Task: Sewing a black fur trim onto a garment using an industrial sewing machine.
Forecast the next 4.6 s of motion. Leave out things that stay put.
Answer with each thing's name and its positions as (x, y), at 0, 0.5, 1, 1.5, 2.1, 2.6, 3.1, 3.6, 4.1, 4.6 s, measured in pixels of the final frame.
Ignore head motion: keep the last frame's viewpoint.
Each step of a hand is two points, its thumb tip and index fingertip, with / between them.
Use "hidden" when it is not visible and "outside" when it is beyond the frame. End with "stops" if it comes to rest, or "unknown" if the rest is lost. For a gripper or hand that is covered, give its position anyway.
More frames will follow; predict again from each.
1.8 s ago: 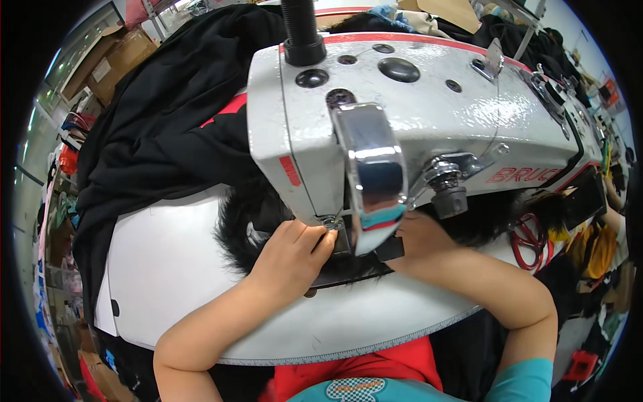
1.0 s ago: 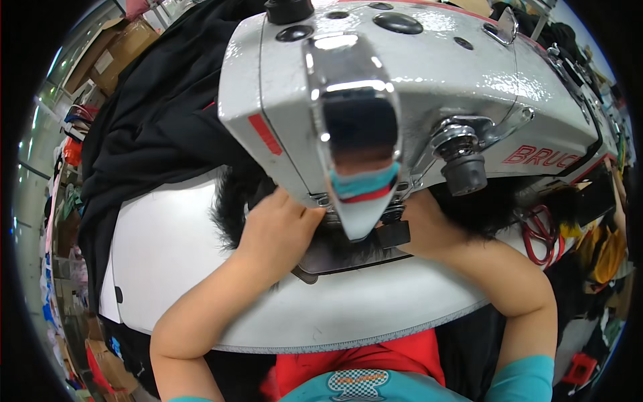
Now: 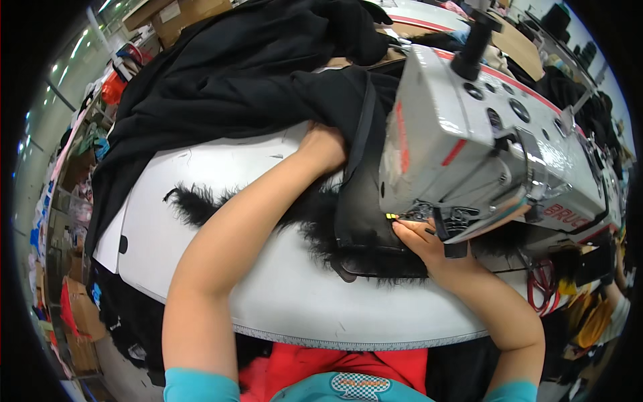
black fur trim: (342, 257) (374, 267) (376, 269) (380, 267) (375, 264) (378, 264) (383, 262) (376, 256) (376, 243) (374, 256)
black garment: (241, 85) (263, 84) (258, 82) (271, 82) (256, 79) (255, 77) (262, 78) (246, 80) (255, 75) (257, 71)
left hand: (353, 136)/(354, 116) (341, 237)/(360, 211) (351, 252)/(367, 225) (347, 259)/(364, 233) (361, 243)/(370, 231) (358, 247)/(374, 228) (366, 243)/(378, 229) (360, 238)/(363, 235) (329, 215)/(349, 187) (349, 229)/(363, 214)
right hand: (414, 241)/(401, 224) (403, 233)/(406, 233) (425, 262)/(421, 251) (438, 228)/(418, 223) (413, 247)/(410, 241) (409, 251)/(404, 246) (416, 254)/(409, 246) (421, 237)/(420, 232) (418, 234)/(422, 239) (408, 243)/(401, 234)

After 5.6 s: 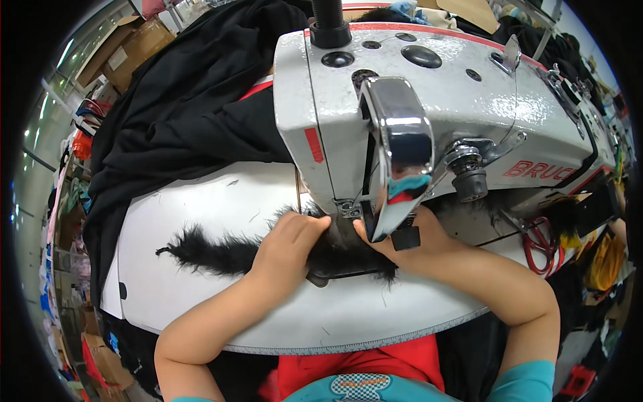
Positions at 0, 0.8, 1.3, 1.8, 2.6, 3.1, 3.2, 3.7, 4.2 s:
black fur trim: (339, 260) (245, 246) (344, 259) (360, 260) (346, 258) (338, 269) (328, 269) (343, 257) (345, 260)
black garment: (186, 113) (185, 104) (159, 98) (177, 105) (183, 103) stops
left hand: (310, 243)/(324, 218) (332, 247)/(336, 235) (330, 244)/(329, 239) (322, 242)/(331, 232) (317, 245)/(337, 227) (319, 250)/(333, 234) (320, 250)/(332, 233) (322, 245)/(336, 231) (327, 242)/(339, 226)
right hand: (375, 241)/(361, 229) (380, 239)/(390, 239) (380, 240)/(377, 233) (375, 240)/(379, 239) (388, 235)/(391, 235) (386, 241)/(387, 237) (384, 242)/(386, 237) (376, 237)/(380, 235) (376, 235)/(384, 236)

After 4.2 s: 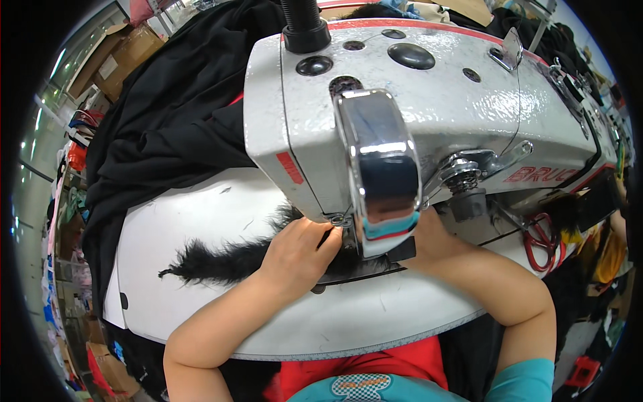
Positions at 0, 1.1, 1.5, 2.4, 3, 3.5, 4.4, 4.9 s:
black fur trim: (344, 264) (345, 252) (359, 247) (339, 237) (332, 233) (344, 248) (344, 253) (350, 257)
black garment: (176, 116) (172, 117) (176, 115) (183, 122) (185, 131) (184, 121) (184, 131) (173, 126)
left hand: (325, 247)/(336, 231) (323, 236)/(331, 221) (315, 231)/(331, 212) (308, 239)/(322, 216) (313, 236)/(318, 210) (320, 241)/(333, 225) (322, 246)/(333, 230) (328, 254)/(336, 229)
right hand: (375, 237)/(383, 238) (390, 267)/(392, 260) (319, 303)/(318, 287) (379, 248)/(374, 244) (371, 235)/(359, 226) (365, 241)/(358, 234) (360, 232)/(357, 229) (358, 231)/(356, 227)

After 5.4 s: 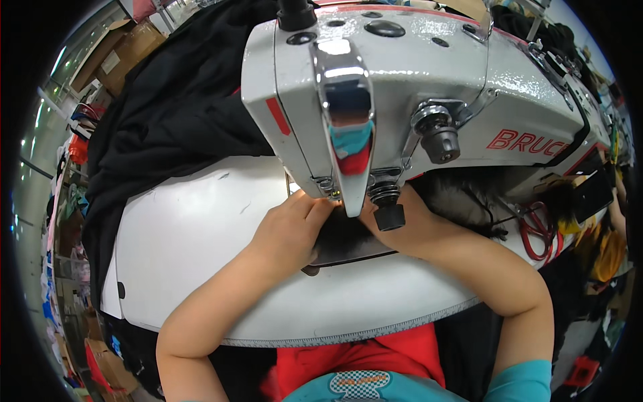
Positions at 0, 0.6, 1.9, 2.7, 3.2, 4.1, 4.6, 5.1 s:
black fur trim: (342, 233) (346, 216) (341, 242) (333, 254) (344, 246) (355, 194) stops
black garment: (176, 106) (177, 133) (177, 103) (176, 101) (176, 100) (200, 147) (205, 147) (209, 145)
left hand: (314, 230)/(330, 202) (314, 209)/(328, 184) (322, 233)/(333, 216) (318, 236)/(331, 217) (316, 235)/(331, 216) (318, 206)/(331, 192) (324, 203)/(333, 185) (326, 214)/(330, 190)
right hand: (360, 215)/(357, 212) (367, 211)/(352, 188) (364, 231)/(356, 225) (363, 235)/(360, 231) (363, 232)/(358, 225) (377, 222)/(355, 209) (370, 221)/(350, 202) (380, 214)/(357, 198)

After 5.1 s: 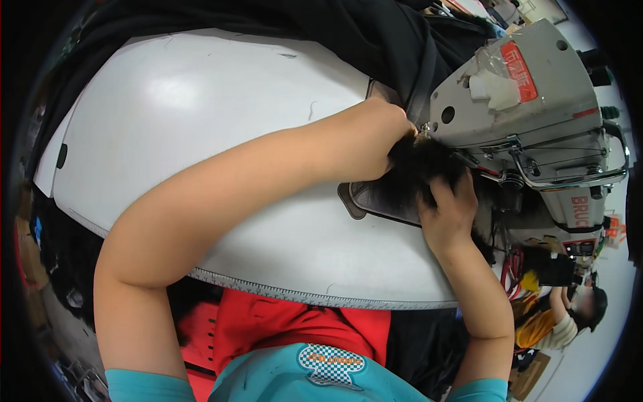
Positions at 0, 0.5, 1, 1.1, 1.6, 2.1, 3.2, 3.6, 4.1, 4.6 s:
black fur trim: (422, 166) (397, 203) (378, 201) (362, 208) (381, 206) (381, 201) (413, 174) (394, 197) (397, 198) (404, 197)
black garment: (296, 15) outside outside outside outside outside outside outside outside outside
left hand: (385, 163)/(400, 143) (374, 184)/(401, 169) (366, 179)/(389, 167) (366, 180)/(389, 169) (381, 183)/(377, 178) (374, 177)/(387, 167) (391, 166)/(406, 158) (369, 180)/(397, 168) (376, 172)/(396, 161) (370, 171)/(379, 165)
right hand: (423, 191)/(422, 166) (417, 197)/(407, 170) (403, 196)/(400, 194) (395, 198)/(393, 200) (415, 192)/(412, 191) (407, 189)/(405, 188) (409, 192)/(413, 164) (409, 209)/(408, 176) (420, 185)/(419, 174) (463, 148)/(448, 151)

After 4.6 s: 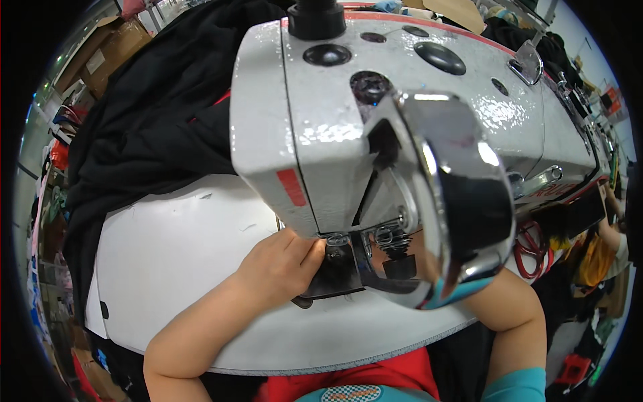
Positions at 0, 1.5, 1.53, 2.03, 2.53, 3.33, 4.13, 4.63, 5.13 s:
black fur trim: (340, 271) (353, 263) (354, 263) (361, 258) (396, 253) (348, 237) (343, 240) (341, 238) (358, 273)
black garment: (161, 119) (143, 146) (138, 155) (129, 181) (129, 177) (127, 190) (129, 207) (125, 204) (123, 184)
red-handled scissors: (529, 246) (529, 246) (529, 246) (529, 246) (523, 241) (446, 285) (406, 299) (404, 290) (517, 266)
left hand: (312, 255)/(316, 246) (316, 268)/(329, 245) (316, 271)/(327, 243) (314, 248)/(301, 225) (334, 240)/(309, 199) (312, 233)/(321, 220) (316, 259)/(330, 226) (314, 263)/(327, 221) (283, 263)/(289, 231)
right hand: (375, 194)/(359, 210) (375, 251)/(359, 234) (373, 254)/(358, 235) (386, 275)/(392, 239) (530, 250)/(535, 229) (439, 303)/(455, 268) (421, 316)/(424, 307) (416, 312)/(432, 302) (523, 283)/(531, 258)

